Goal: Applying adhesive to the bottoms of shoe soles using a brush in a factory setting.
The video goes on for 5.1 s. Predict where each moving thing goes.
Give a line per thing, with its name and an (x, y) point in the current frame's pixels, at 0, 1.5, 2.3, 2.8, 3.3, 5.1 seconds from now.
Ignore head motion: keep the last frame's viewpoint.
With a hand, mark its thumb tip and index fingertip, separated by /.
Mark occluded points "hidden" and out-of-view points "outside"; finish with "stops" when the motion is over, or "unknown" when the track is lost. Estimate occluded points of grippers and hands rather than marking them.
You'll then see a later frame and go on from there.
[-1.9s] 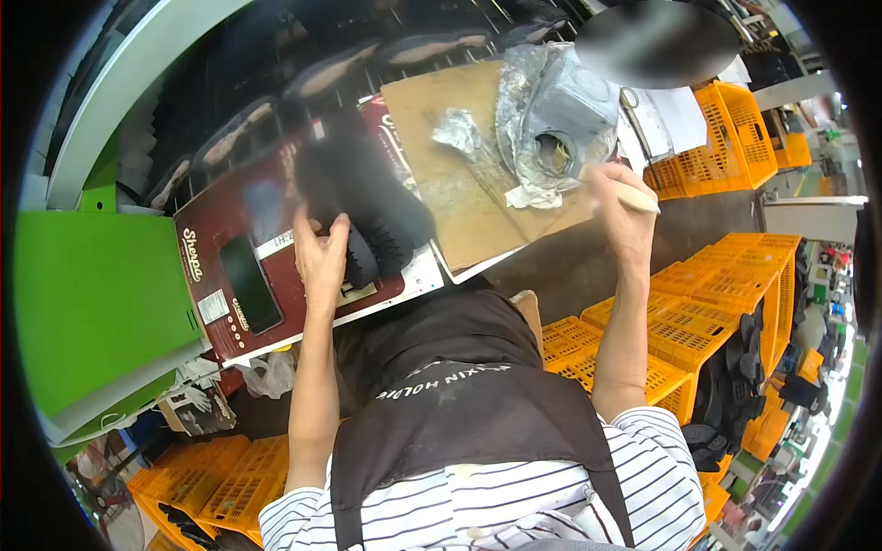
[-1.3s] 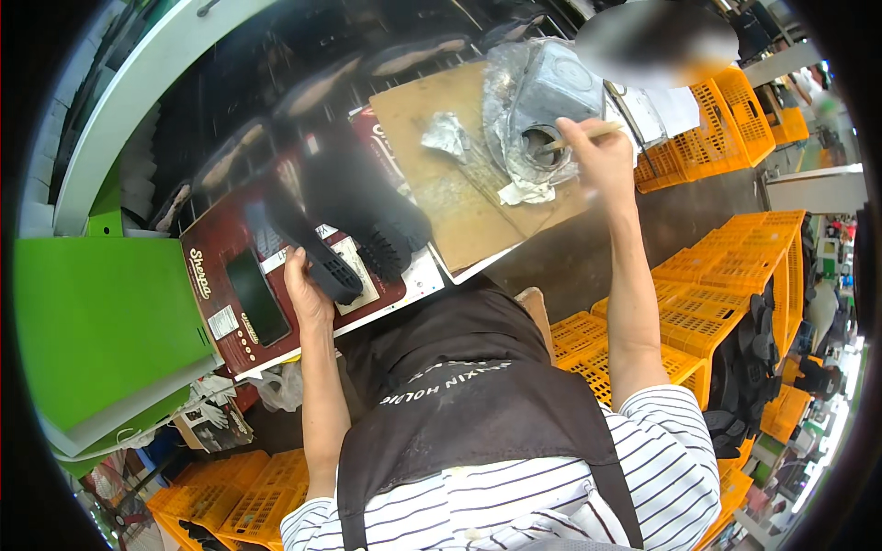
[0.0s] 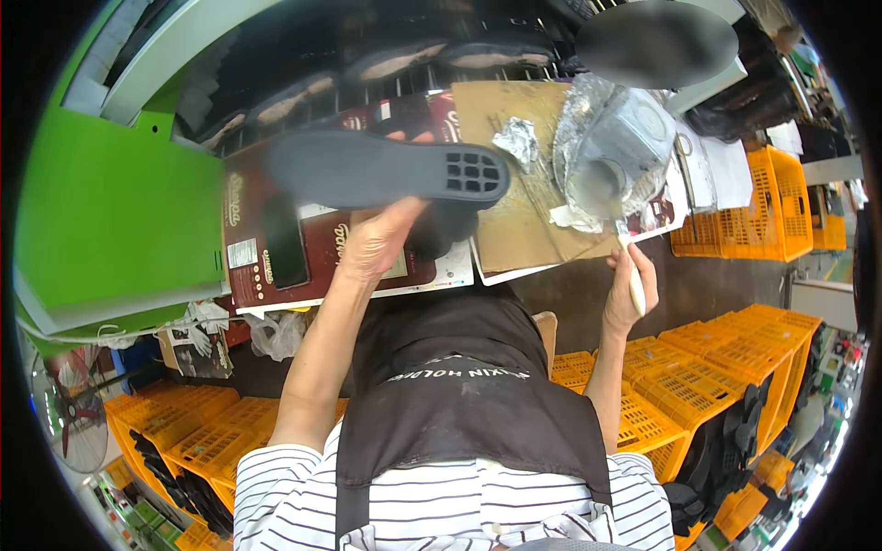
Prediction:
paintbrush with cream handle: (630, 264) (491, 230) (501, 197) (462, 244) (449, 268) (460, 238)
black rubber shoe sole: (386, 171) (457, 214) (435, 235) (420, 220) (412, 208) (448, 272)
left hand: (420, 198)/(402, 134) (490, 298)/(506, 256) (385, 215)/(452, 229) (370, 187)/(432, 193) (369, 174)/(428, 185) (462, 259)/(460, 277)
right hand: (622, 254)/(631, 243) (474, 244)/(484, 216) (484, 206)/(488, 184) (447, 260)/(448, 235) (438, 288)/(436, 263) (477, 256)/(457, 254)

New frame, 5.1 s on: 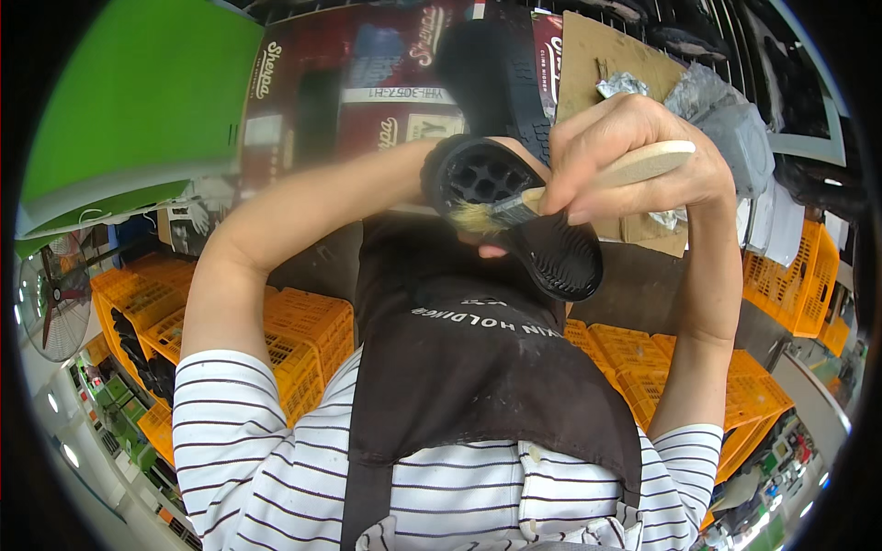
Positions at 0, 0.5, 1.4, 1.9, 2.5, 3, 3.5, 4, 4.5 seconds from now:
paintbrush with cream handle: (568, 190) (657, 207) (622, 157) (625, 173) (627, 144) (559, 190) (556, 201) (577, 193) (555, 185)
black rubber shoe sole: (517, 216) (508, 172) (503, 178) (493, 157) (500, 170) (491, 168) (489, 180) (479, 154) (482, 147)
left hand: (539, 206)/(528, 226) (512, 112)/(538, 184) (470, 131)/(527, 172) (460, 127)/(510, 154) (463, 132)/(520, 172) (457, 130)/(506, 153) (454, 128)/(509, 167) (446, 120)/(496, 152) (443, 112)/(497, 162)
right hand: (583, 221)/(558, 208) (651, 225)/(640, 211) (608, 169)/(604, 147) (605, 170)/(600, 154) (607, 152)/(597, 132) (561, 221)/(539, 198) (563, 226)/(539, 207) (562, 197)/(545, 178) (550, 190)/(529, 182)

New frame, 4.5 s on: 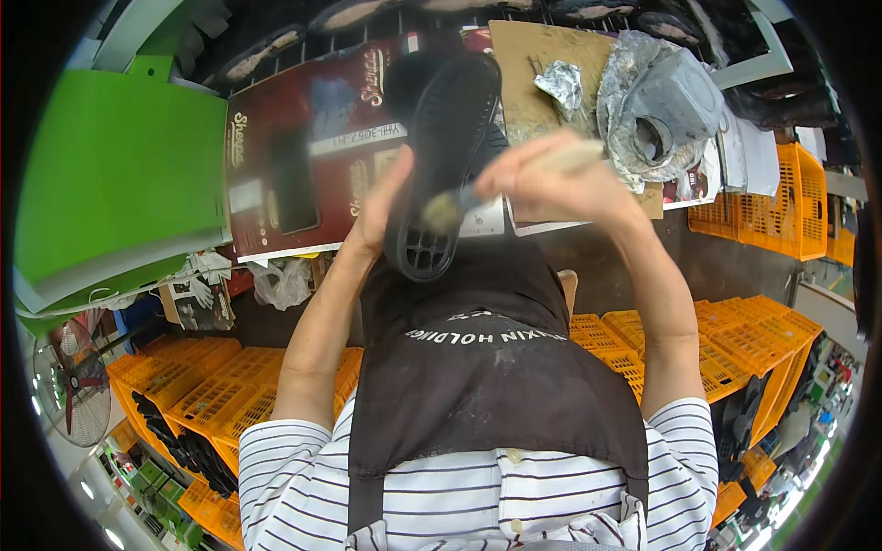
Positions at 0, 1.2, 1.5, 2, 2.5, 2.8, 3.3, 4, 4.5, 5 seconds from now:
paintbrush with cream handle: (510, 180) (534, 127) (527, 170) (538, 202) (549, 154) (549, 133) (518, 202) (586, 161) (539, 122) (573, 200)
black rubber shoe sole: (441, 165) (445, 174) (436, 151) (388, 123) (365, 186) (408, 228) (423, 187) (397, 119) (446, 168) (461, 135)
left hand: (398, 143)/(458, 176) (426, 171)/(453, 154) (417, 153)/(436, 126) (412, 166)/(422, 115) (446, 209)/(419, 114) (427, 178)/(416, 118) (436, 169)/(416, 133) (390, 138)/(425, 121) (395, 138)/(473, 163) (414, 123)/(485, 142)
right hand: (506, 186)/(487, 185) (505, 123)/(506, 129) (494, 164)/(493, 169) (514, 210)/(508, 201) (510, 156)/(519, 157) (502, 123)/(516, 155) (476, 193)/(486, 225) (604, 143)/(573, 149) (530, 122)/(516, 125) (559, 213)/(554, 186)

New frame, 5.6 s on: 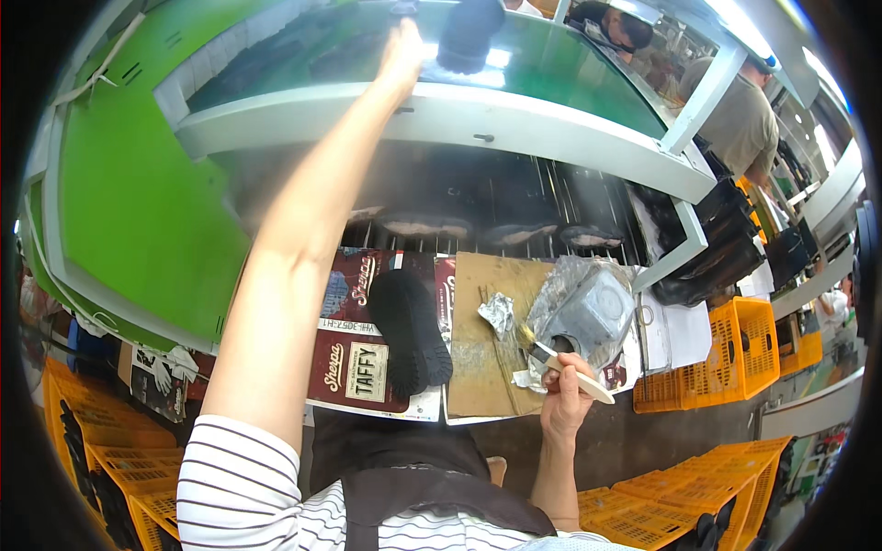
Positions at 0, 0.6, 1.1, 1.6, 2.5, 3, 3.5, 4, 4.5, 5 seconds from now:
paintbrush with cream handle: (566, 368) (548, 380) (600, 375) (586, 360) (562, 415) (535, 419) (458, 392) (445, 387) (481, 347) (451, 377)
black rubber shoe sole: (411, 325) (411, 325) (364, 331) (346, 326) (427, 333) (431, 342) (434, 362) (430, 365) (430, 374) (418, 363)
left hand: (413, 17)/(421, 30) (435, 341)/(418, 296) (356, 350)/(360, 329) (315, 332)/(349, 328) (427, 357)/(424, 301) (456, 360)/(446, 296) (467, 381)/(465, 320) (455, 420)/(473, 378) (405, 369)/(446, 371) (384, 325)/(437, 352)
right hand: (566, 371)/(563, 359) (546, 376)/(545, 364) (590, 365)/(591, 361) (576, 352)/(578, 352) (556, 409)/(566, 402) (528, 427)/(542, 407) (445, 400)/(458, 384) (429, 395)/(442, 376) (467, 353)/(477, 339) (437, 385)/(446, 369)

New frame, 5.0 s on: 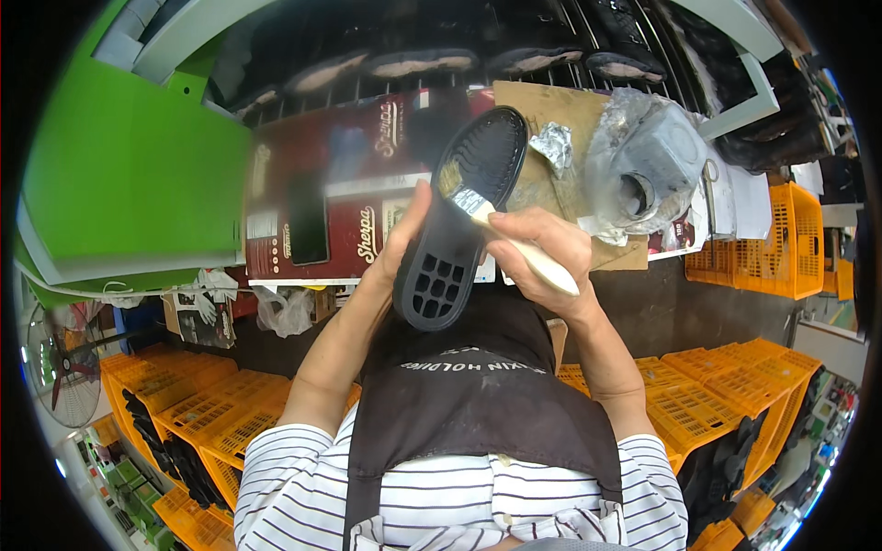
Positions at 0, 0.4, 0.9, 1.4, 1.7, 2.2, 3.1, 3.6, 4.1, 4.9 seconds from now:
paintbrush with cream handle: (507, 231) (489, 254) (476, 285) (498, 282) (498, 265) (512, 238) (556, 218) (570, 213) (506, 267) (540, 233)
black rubber shoe sole: (460, 218) (448, 206) (443, 198) (471, 239) (471, 258) (470, 258) (460, 253) (469, 253) (455, 233) (458, 235)
left hand: (412, 177)/(484, 202) (409, 158)/(473, 168) (409, 152)/(466, 171) (472, 181)/(495, 205) (491, 224)/(511, 248) (493, 241)/(493, 262) (444, 190)/(494, 240) (454, 211)/(489, 223) (417, 189)/(472, 203) (424, 199)/(476, 222)
right hand: (490, 244)/(499, 222) (475, 271)/(480, 245) (461, 305)/(464, 279) (500, 311)/(489, 283) (515, 288)/(495, 266) (527, 255)/(506, 251) (555, 242)/(540, 225) (551, 210)/(551, 209) (515, 290)/(491, 274) (527, 246)/(515, 225)

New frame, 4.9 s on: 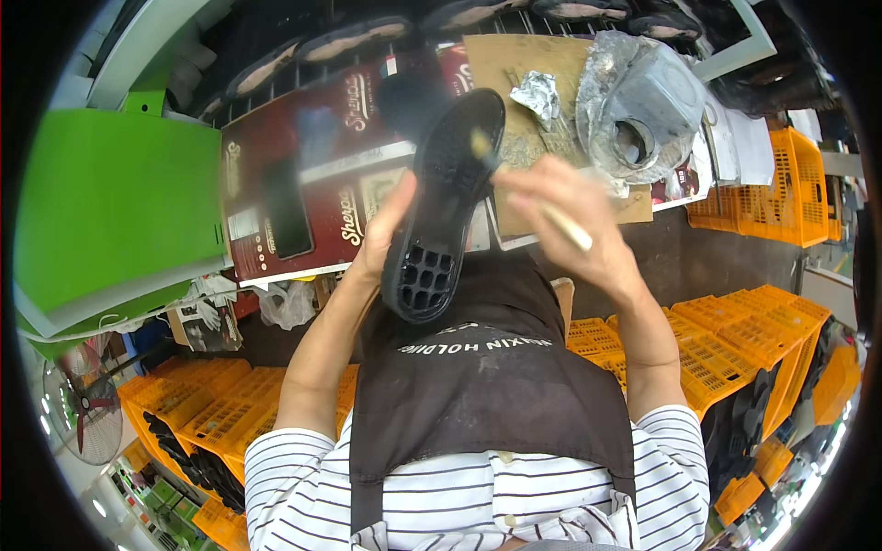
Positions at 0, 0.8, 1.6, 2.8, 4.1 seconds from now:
paintbrush with cream handle: (531, 193) (476, 243) (486, 288) (515, 161) (651, 185)
black rubber shoe sole: (441, 204) (436, 199) (438, 184) (433, 176) hidden
left hand: (399, 170)/(460, 187) (400, 161)/(456, 163) (397, 147)/(459, 172) (379, 152)/(441, 179) unknown
right hand: (518, 208)/(502, 186) (495, 251)/(470, 243) (486, 300)/(463, 295) (500, 160)/(488, 163) (652, 174)/(637, 165)

